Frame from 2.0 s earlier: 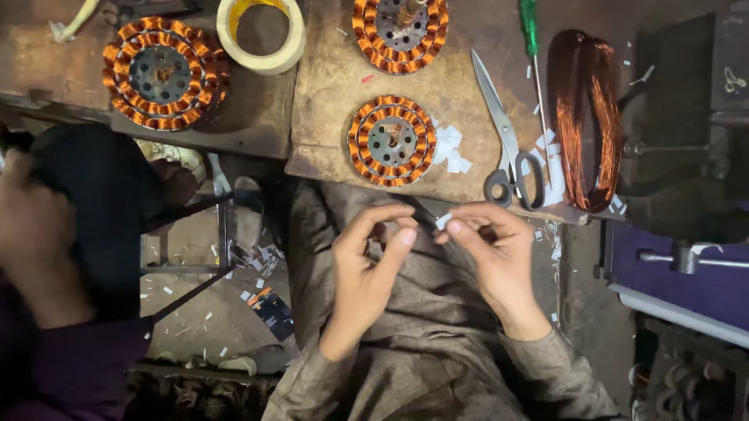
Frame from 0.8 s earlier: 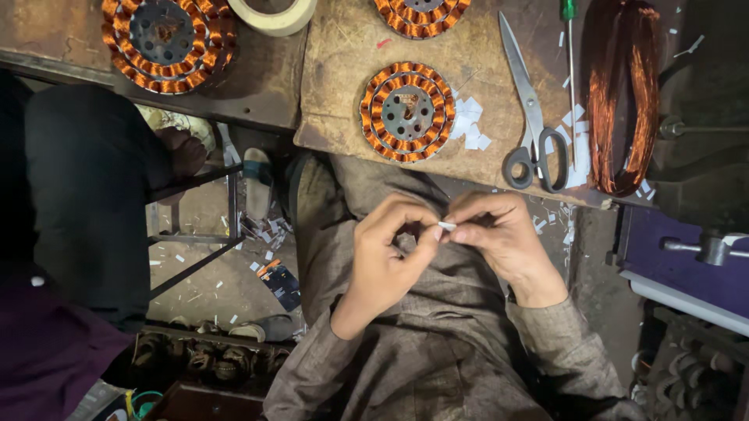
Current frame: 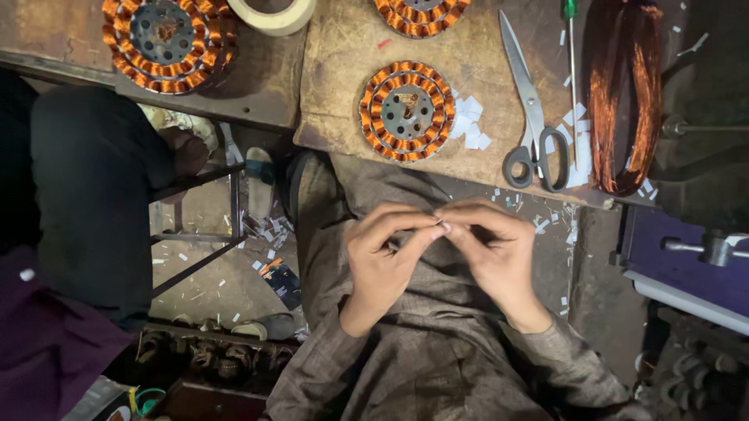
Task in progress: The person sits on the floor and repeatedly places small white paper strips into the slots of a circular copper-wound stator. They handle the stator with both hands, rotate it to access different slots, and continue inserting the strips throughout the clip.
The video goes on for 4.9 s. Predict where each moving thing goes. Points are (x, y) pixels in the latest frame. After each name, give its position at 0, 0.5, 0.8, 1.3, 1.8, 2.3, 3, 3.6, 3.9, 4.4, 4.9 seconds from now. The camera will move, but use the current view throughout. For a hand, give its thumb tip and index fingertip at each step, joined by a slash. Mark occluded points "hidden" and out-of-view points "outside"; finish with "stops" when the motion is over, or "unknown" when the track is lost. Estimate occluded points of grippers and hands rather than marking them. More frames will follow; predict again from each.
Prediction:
copper-wound stator with silver rim: (407, 111) (407, 111) (407, 111) (407, 111) (407, 111) (407, 111) (457, 154) (456, 160) (462, 153) (466, 147) (450, 181)
small white paper strip: (441, 222) (444, 212) (451, 219) (454, 217) (463, 222) (483, 198) (486, 169) (477, 180) (476, 167) (466, 180) (456, 193)
left hand: (438, 228)/(429, 219) (459, 291)/(445, 268) (455, 295)/(437, 263) (443, 299)/(417, 254) (416, 283)/(380, 229) (409, 92)/(360, 59) (458, 178)/(460, 153) (447, 190)/(459, 182) (452, 183)/(464, 177) (460, 173)/(452, 142) (450, 205)/(440, 166)
right hand: (446, 225)/(443, 217) (444, 214)/(446, 209) (454, 221)/(456, 214) (454, 216)/(456, 211) (463, 217)/(466, 218) (491, 198)/(494, 192) (490, 171)/(498, 168) (484, 180)/(495, 177) (484, 177)/(484, 167) (495, 169)/(494, 158) (461, 203)/(464, 170)

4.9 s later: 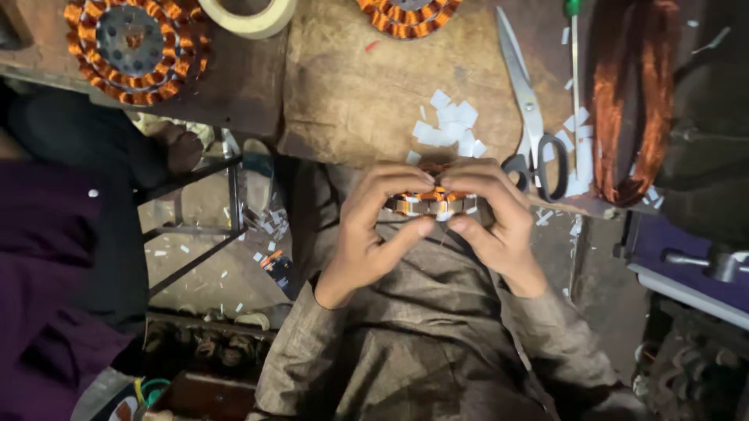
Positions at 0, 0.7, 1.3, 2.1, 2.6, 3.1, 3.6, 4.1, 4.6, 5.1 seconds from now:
copper-wound stator with silver rim: (433, 201) (427, 200) (407, 149) (147, 44) outside outside stops
copper-wound stator with purple rim: (130, 40) (130, 40) (130, 40) (130, 40) (130, 40) (130, 40) (102, 5) (362, 117) (352, 109) (352, 109)
small white paper strip: hidden hidden hidden hidden hidden (410, 168) (453, 201) (434, 201) (415, 202) (406, 227)
left hand: (436, 223)/(424, 182) (454, 246)/(425, 196) (395, 152)/(375, 120) (374, 189)/(373, 186) (333, 194)/(330, 189) (177, 29)/outside (179, 27)/outside (410, 148)/(344, 63) (409, 220)/(403, 199) (397, 231)/(398, 223)
right hand: (447, 220)/(452, 181) (433, 233)/(444, 191) (405, 219)/(460, 120) (208, 109)/outside (270, 61)/outside (365, 164)/(375, 150) (466, 196)/(477, 188) (437, 190)/(446, 167) (427, 211)/(433, 203) (415, 230)/(417, 226)

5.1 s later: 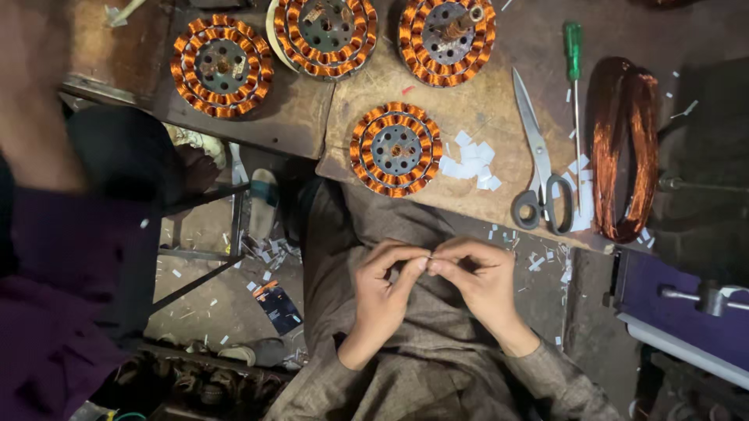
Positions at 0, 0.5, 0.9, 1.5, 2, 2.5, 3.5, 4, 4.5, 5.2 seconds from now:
copper-wound stator with purple rim: (396, 149) (396, 149) (395, 156) (395, 164) (434, 191) (428, 204) (435, 204) (452, 196) (429, 218) (421, 222)
small white paper strip: (429, 258) (441, 259) (503, 237) (484, 198) (473, 210) (464, 225) (454, 211) (449, 214) (445, 217) (436, 228)
left hand: (423, 260)/(424, 253) (439, 266)/(432, 258) (391, 159)/(353, 123) (391, 143)/(359, 124) (431, 209)/(432, 190) (429, 221)/(437, 212) (439, 223)/(447, 217) (446, 210)/(439, 199) (452, 250)/(420, 206) (446, 254)/(415, 215)
right hand: (436, 263)/(438, 259) (448, 263)/(445, 255) (505, 238)/(505, 232) (483, 203)/(490, 195) (476, 206)/(485, 207) (466, 218)/(477, 218) (458, 214)/(469, 211) (476, 212)/(477, 199) (445, 238)/(451, 207) (443, 246)/(441, 216)

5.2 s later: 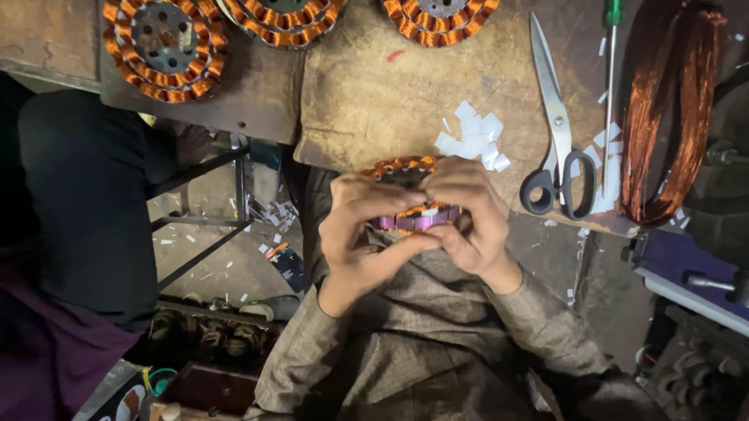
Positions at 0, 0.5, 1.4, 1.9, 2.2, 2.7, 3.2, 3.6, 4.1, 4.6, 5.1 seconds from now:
copper-wound stator with purple rim: (412, 201) (422, 200) (409, 188) (406, 193) (417, 193) (421, 195) (423, 194) (424, 195) (408, 163) (384, 117) (384, 117)
small white paper strip: (429, 212) (438, 196) hidden hidden hidden hidden hidden hidden hidden hidden hidden
small white paper strip: hidden hidden hidden hidden hidden hidden hidden hidden hidden (497, 200) (456, 239)
left hand: (440, 242)/(401, 201) (424, 217)/(404, 179) (413, 204)/(413, 200) (418, 202)/(422, 202) (428, 207)/(431, 210) (431, 215)/(435, 216) (433, 215)/(434, 215) (437, 216)/(440, 219) (417, 171)/(412, 169) (376, 116)/(363, 110) (442, 239)/(441, 231)
right hand: (438, 233)/(437, 193) (435, 215)/(447, 186) (434, 193)/(449, 187) (436, 193)/(444, 188) (451, 204)/(455, 196) (453, 210)/(454, 201) (452, 213)/(462, 205) (449, 214)/(456, 204) (551, 174)/(566, 162) (492, 208)/(501, 212) (460, 244)/(459, 231)

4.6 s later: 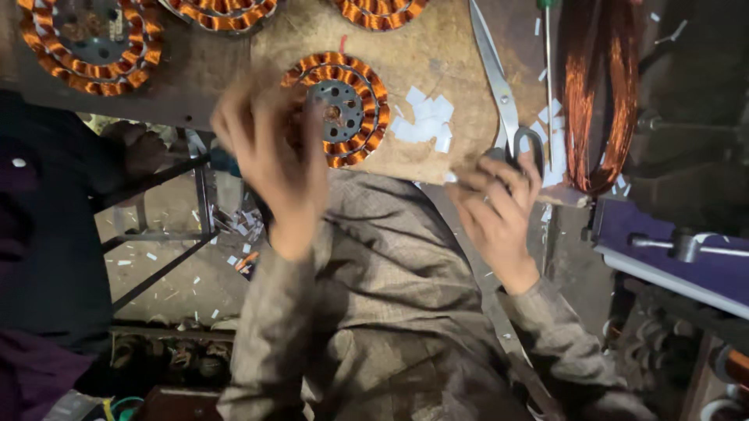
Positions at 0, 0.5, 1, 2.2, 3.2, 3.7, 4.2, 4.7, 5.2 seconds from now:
copper-wound stator with purple rim: (334, 110) (334, 110) (334, 110) (358, 150) (359, 175) (367, 172) (370, 169) (375, 167) (367, 166)
small white paper strip: (451, 178) (414, 219) (408, 220) (402, 165) (386, 182) (394, 177) (397, 168) (399, 170) (424, 173)
left hand: (316, 101)/(300, 95) (399, 219)/(397, 212) (400, 232)/(394, 220) (358, 169)/(322, 143) (369, 191)/(351, 157) (383, 187)/(360, 157) (389, 183)/(368, 152) (391, 181)/(364, 157) (381, 179)/(353, 157)
right hand: (447, 187)/(455, 189) (420, 225)/(418, 212) (420, 222)/(419, 209) (408, 165)/(419, 161) (387, 179)/(403, 179) (401, 181)/(407, 175) (401, 175)/(400, 166) (403, 177)/(417, 171) (434, 164)/(441, 161)

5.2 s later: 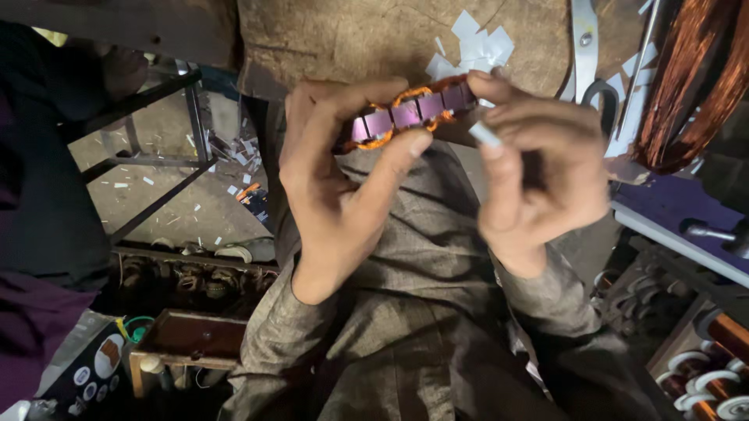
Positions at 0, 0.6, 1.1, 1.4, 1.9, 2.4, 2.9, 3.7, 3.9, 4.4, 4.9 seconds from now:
copper-wound stator with purple rim: (405, 115) (423, 129) (423, 131) (426, 133) (425, 133) stops
small white paper strip: (483, 134) (483, 145) (485, 149) (490, 163) (484, 158) (492, 158) (473, 163) (496, 153) (527, 118) (488, 155) (488, 151)
left hand: (427, 138)/(393, 104) (452, 163)/(418, 116) (466, 168)/(435, 129) (468, 173)/(437, 133) (464, 170)/(432, 127) (463, 175)/(432, 133) (461, 173)/(425, 131) (455, 177)/(423, 138) (443, 167)/(408, 127) (466, 176)/(435, 143) (467, 174)/(436, 141)
right hand: (501, 123)/(510, 119) (493, 131)/(516, 126) (491, 135)/(519, 139) (510, 143)/(517, 141) (496, 136)/(528, 135) (505, 134)/(544, 129) (488, 144)/(526, 154) (520, 132)/(544, 127) (536, 105)/(551, 109) (494, 157)/(514, 154) (497, 151)/(518, 155)

